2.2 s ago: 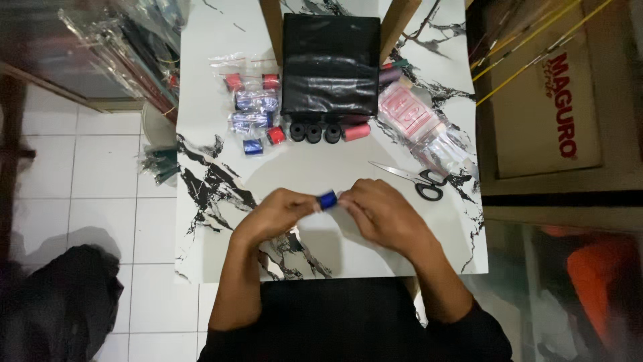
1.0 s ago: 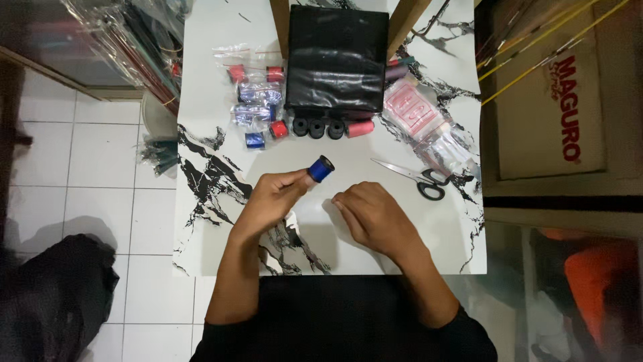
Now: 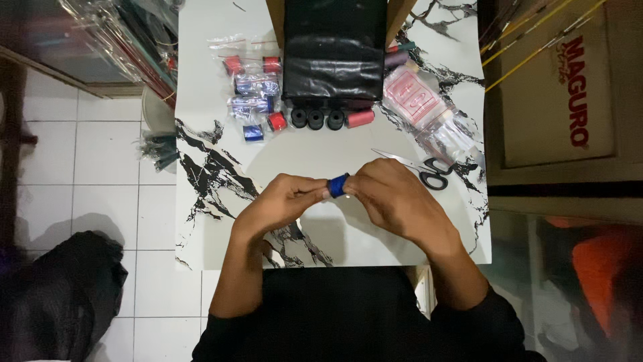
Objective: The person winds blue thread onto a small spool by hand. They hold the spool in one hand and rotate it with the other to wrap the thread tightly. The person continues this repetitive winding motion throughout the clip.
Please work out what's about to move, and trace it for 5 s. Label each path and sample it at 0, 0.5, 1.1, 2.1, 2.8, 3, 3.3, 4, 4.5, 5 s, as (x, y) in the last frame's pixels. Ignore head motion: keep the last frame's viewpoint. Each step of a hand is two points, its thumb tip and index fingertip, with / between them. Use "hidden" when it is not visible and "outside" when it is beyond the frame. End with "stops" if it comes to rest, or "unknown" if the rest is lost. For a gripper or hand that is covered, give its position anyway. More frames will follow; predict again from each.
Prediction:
blue thread spool on a metal rod: (339, 186) (330, 171) (347, 201) (322, 165) (321, 167) (334, 204) (339, 203) (343, 233) (345, 210) (324, 173)
left hand: (326, 193)/(337, 183) (321, 182)/(329, 170) (327, 210)/(338, 202) (309, 180)/(319, 173) (307, 181)/(315, 171) (326, 209)/(335, 204) (319, 210)/(334, 204) (327, 235)/(341, 230) (328, 220)/(338, 212) (313, 183)/(319, 175)
right hand: (352, 189)/(350, 190) (344, 184)/(337, 181) (349, 174)/(340, 176) (336, 205)/(334, 205) (339, 210)/(333, 207) (347, 213)/(341, 211) (344, 189)/(335, 186) (348, 179)/(346, 175) (348, 190)/(345, 188) (335, 206)/(331, 206)

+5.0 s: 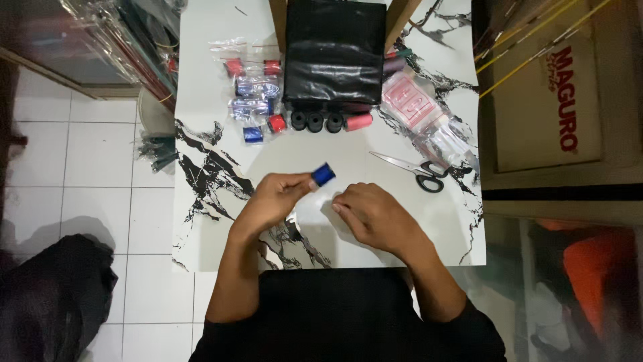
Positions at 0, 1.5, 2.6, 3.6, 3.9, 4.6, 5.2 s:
blue thread spool on a metal rod: (323, 175) (325, 170) (334, 169) (332, 159) (331, 160) (338, 169) (335, 164)
left hand: (312, 184)/(318, 177) (315, 184)/(321, 175) (322, 178)/(328, 170) (316, 174)/(323, 166) (314, 173)/(319, 162) (317, 185)/(316, 164) (314, 181)/(313, 159)
right hand: (335, 207)/(331, 207) (328, 204)/(322, 200) (356, 186)/(349, 183) (357, 195)/(359, 202) (363, 196)/(371, 203) (346, 173)/(342, 152) (345, 179)/(337, 159)

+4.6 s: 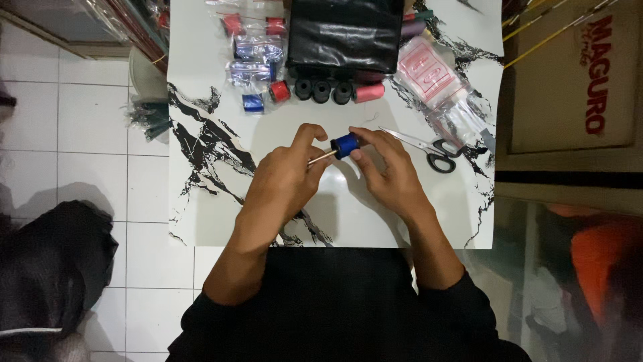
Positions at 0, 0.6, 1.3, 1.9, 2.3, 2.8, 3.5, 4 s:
blue thread spool on a metal rod: (346, 145) (342, 140) (334, 135) (327, 130) (337, 134) (334, 134) (326, 126) (328, 129)
left hand: (322, 162)/(322, 139) (319, 158)/(319, 134) (316, 149)/(314, 128) (311, 146)/(310, 127) (316, 154)/(320, 134) (316, 153)/(318, 133) (309, 147)/(310, 126) (312, 148)/(313, 129)
right hand: (354, 150)/(351, 126) (353, 157)/(344, 134) (348, 167)/(346, 172) (363, 175)/(362, 181) (357, 161)/(355, 152) (339, 164)/(330, 163) (367, 176)/(361, 177) (348, 162)/(348, 134)

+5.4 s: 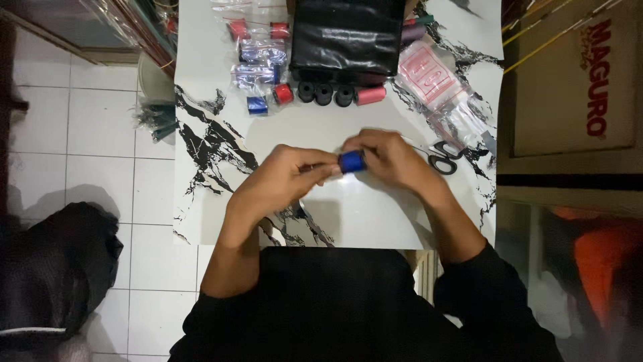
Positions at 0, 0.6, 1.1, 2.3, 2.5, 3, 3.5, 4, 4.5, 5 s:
blue thread spool on a metal rod: (351, 162) (332, 153) (335, 169) (319, 153) (334, 182) (329, 179) (323, 152) (317, 133) (324, 119) (339, 129)
left hand: (333, 171)/(344, 164) (310, 160)/(321, 150) (313, 173)/(322, 167) (299, 163)/(306, 158) (312, 187)/(317, 185) (309, 182)/(316, 181) (304, 160)/(312, 158) (299, 146)/(307, 140) (310, 134)/(318, 130) (316, 142)/(327, 140)
right hand: (357, 148)/(338, 148) (346, 169)/(346, 174) (345, 166)/(342, 173) (336, 204)/(332, 201) (361, 172)/(342, 159) (352, 182)/(361, 185) (342, 191)/(341, 197) (336, 185)/(331, 187) (336, 178)/(338, 183) (351, 163)/(340, 163)

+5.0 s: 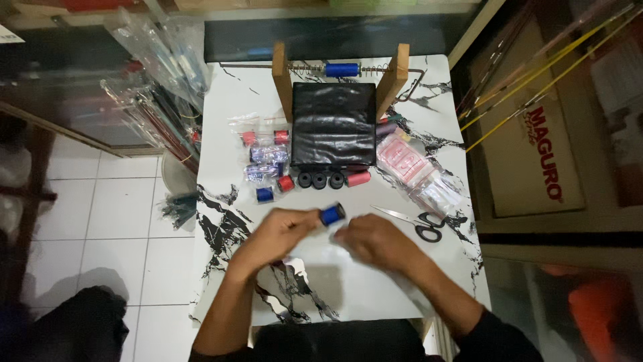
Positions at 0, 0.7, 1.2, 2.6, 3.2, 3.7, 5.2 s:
blue thread spool on a metal rod: (332, 214) (324, 219) (328, 215) (346, 239) (334, 234) (323, 227) (324, 231)
left hand: (313, 227)/(322, 224) (309, 229)/(315, 226) (317, 222)/(324, 214) (327, 249)/(343, 235) (320, 243)/(329, 231) (312, 235)/(319, 227) (315, 242)/(320, 230)
right hand: (344, 241)/(335, 241) (343, 258)/(343, 263) (347, 255)/(342, 256) (355, 255)/(349, 258) (350, 267)/(345, 270) (344, 261)/(338, 264) (346, 266)/(339, 270)

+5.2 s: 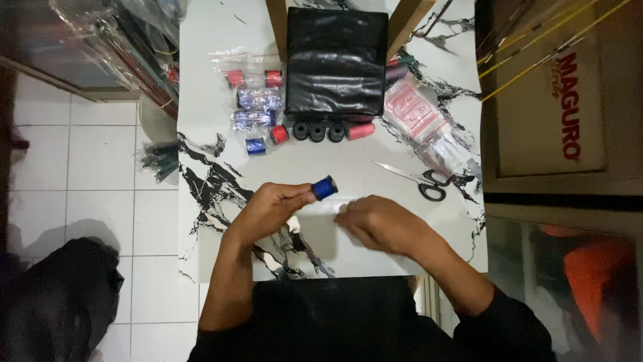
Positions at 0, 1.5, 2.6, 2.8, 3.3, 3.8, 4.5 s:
blue thread spool on a metal rod: (323, 188) (333, 222) (351, 234) (326, 181) (326, 188) (325, 179) (329, 218)
left hand: (314, 200)/(319, 187) (316, 228)/(328, 222) (334, 238)/(341, 235) (318, 190)/(321, 177) (316, 196)/(326, 195) (317, 191)/(320, 180) (314, 218)/(324, 214)
right hand: (346, 225)/(339, 229) (350, 191)/(336, 190) (351, 193)/(339, 188) (340, 221)/(334, 220) (332, 222)/(327, 221) (341, 221)/(335, 224) (356, 210)/(339, 206)

